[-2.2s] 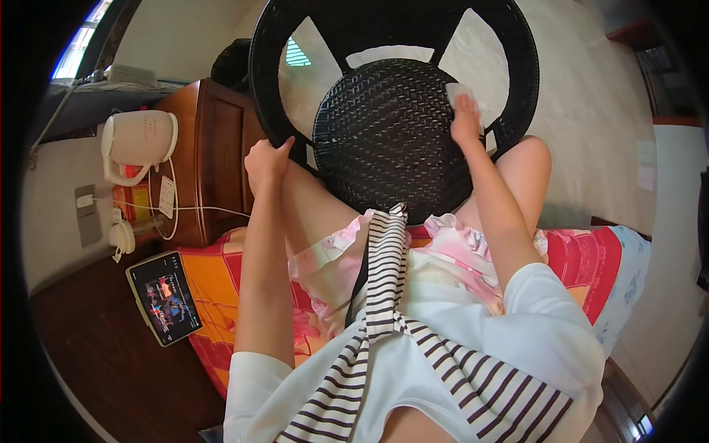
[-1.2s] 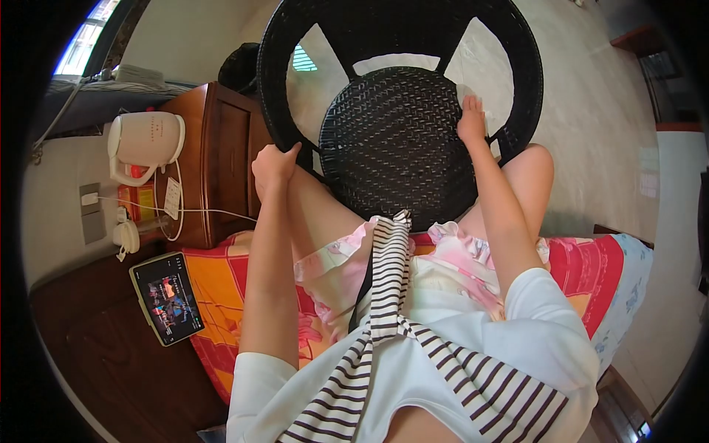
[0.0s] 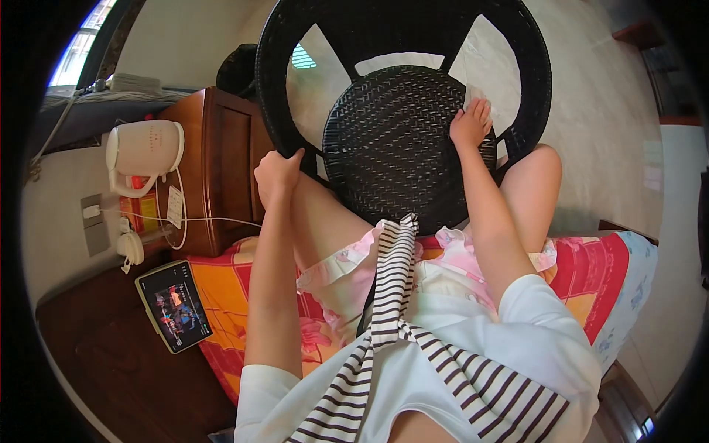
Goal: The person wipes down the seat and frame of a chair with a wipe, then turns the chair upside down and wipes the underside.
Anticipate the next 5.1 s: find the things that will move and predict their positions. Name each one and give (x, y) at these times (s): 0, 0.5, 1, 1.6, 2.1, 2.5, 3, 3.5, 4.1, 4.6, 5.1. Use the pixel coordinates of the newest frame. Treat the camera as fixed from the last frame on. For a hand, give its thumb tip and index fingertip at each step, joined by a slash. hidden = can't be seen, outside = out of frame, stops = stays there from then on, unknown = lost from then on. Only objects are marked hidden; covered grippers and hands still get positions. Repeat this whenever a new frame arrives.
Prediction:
white wipe: (474, 99) (376, 76) (341, 111) (352, 130) (391, 77) (439, 100) (418, 101) (389, 94) (392, 136) (394, 101) (374, 134)
right hand: (459, 108)/(476, 96) (355, 100)/(366, 79) (340, 144)/(333, 122) (352, 160)/(352, 134) (394, 94)/(392, 80) (440, 121)/(440, 104) (424, 123)/(419, 104) (399, 117)/(391, 101) (400, 156)/(394, 138) (388, 129)/(390, 119) (390, 147)/(385, 132)

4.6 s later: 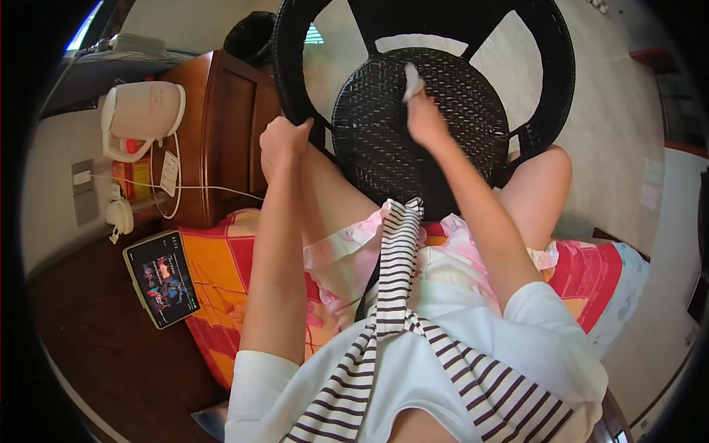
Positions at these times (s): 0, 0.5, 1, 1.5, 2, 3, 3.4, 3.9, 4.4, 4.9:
white wipe: (413, 82) (387, 113) (428, 96) (436, 133) (422, 135) (413, 114) (417, 108) (403, 137) (472, 85) (399, 140)
right hand: (404, 109)/(406, 99) (403, 127)/(399, 112) (438, 89)/(433, 88) (451, 131)/(458, 112) (423, 137)/(433, 128) (412, 119)/(417, 118) (417, 122)/(417, 119) (396, 141)/(401, 136) (457, 90)/(459, 91) (397, 163)/(402, 162)

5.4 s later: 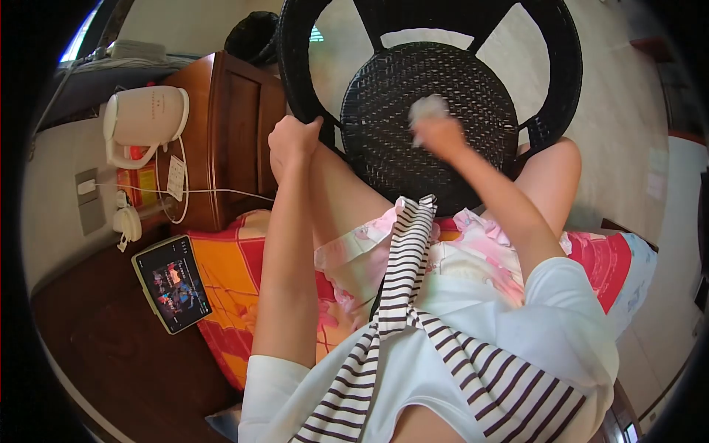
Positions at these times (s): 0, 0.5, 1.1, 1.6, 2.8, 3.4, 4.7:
white wipe: (427, 111) (460, 95) (383, 163) (500, 94) (464, 95) (429, 89) (489, 80)
right hand: (423, 130)/(427, 129) (448, 108)/(449, 106) (381, 185)/(383, 180) (485, 99)/(486, 100) (446, 104)/(450, 106) (420, 104)/(421, 99) (472, 81)/(476, 86)

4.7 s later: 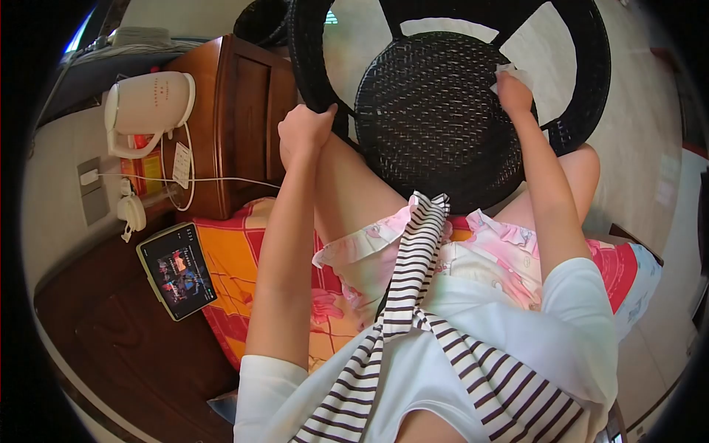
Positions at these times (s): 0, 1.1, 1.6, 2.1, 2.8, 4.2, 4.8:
white wipe: (512, 76) (522, 84) (393, 80) (507, 67) (451, 39) (376, 95) (386, 128)
right hand: (494, 76)/(498, 82) (516, 81)/(520, 85) (376, 98)/(383, 88) (500, 69)/(502, 73) (436, 48)/(440, 50) (364, 114)/(369, 111) (376, 151)/(378, 149)

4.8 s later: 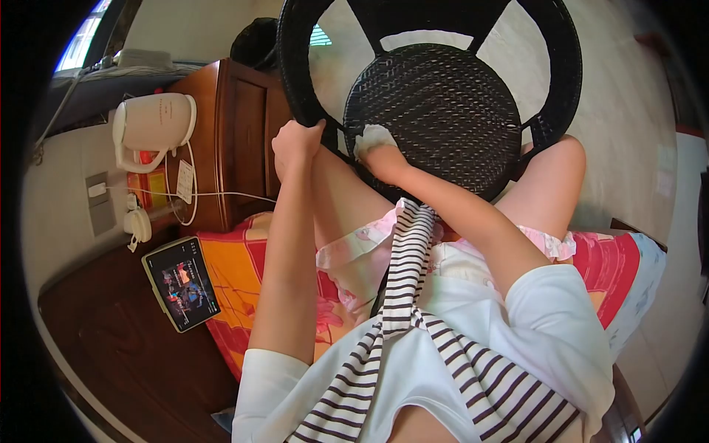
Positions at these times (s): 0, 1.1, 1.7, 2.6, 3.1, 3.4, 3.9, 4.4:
black wicker chair: (432, 95) (437, 95) (441, 86) (675, 180) (632, 215) (600, 180) (536, 197) (517, 190)
white wipe: (373, 140) (580, 82) (581, 65) hidden (526, 390) (499, 360) (501, 336) (522, 316)
left hand: (323, 123)/(305, 128) (323, 122)/(303, 129) (314, 116)/(300, 116) (275, 116)/(313, 113) (341, 193)/(364, 186) (327, 216)/(352, 204) (292, 230)/(310, 207) (324, 240)/(328, 199)
right hand: (365, 161)/(367, 160) (593, 81)/(585, 84) (559, 55)/(566, 59) (602, 397)/(614, 416) (492, 392)/(490, 400) (468, 368)/(468, 374) (469, 346)/(466, 353) (497, 322)/(494, 328)

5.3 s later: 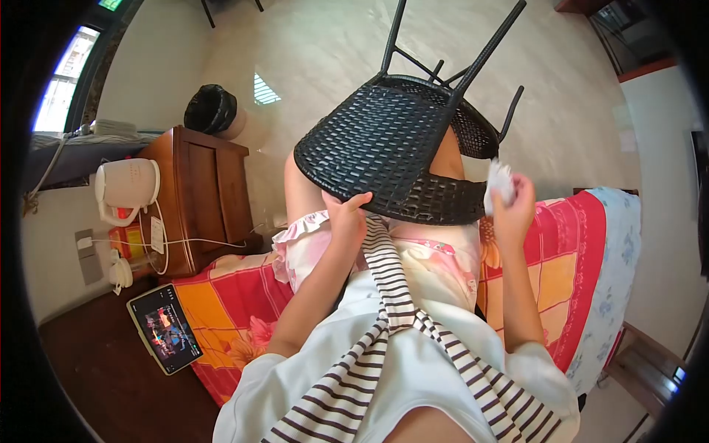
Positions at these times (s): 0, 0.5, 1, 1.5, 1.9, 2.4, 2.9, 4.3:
black wicker chair: (410, 133) (406, 131) (403, 132) (403, 128) (403, 125) (410, 118) (395, 79) (55, 113)
white wipe: (498, 185) (415, 136) (430, 110) (343, 159) (407, 77) (485, 62) outside (507, 16)
left hand: (369, 197)/(336, 168) (372, 194)/(338, 169) (380, 195)/(342, 170) (377, 196)/(341, 171) (374, 192)/(336, 168) (373, 190)/(332, 167) (369, 190)/(341, 173) (107, 422)/(119, 393)
right hand: (495, 187)/(507, 173) (406, 151)/(403, 137) (424, 116)/(412, 107) (343, 169)/(324, 166) (416, 84)/(408, 78) (483, 31)/(482, 45) outside (603, 64)/(585, 37)

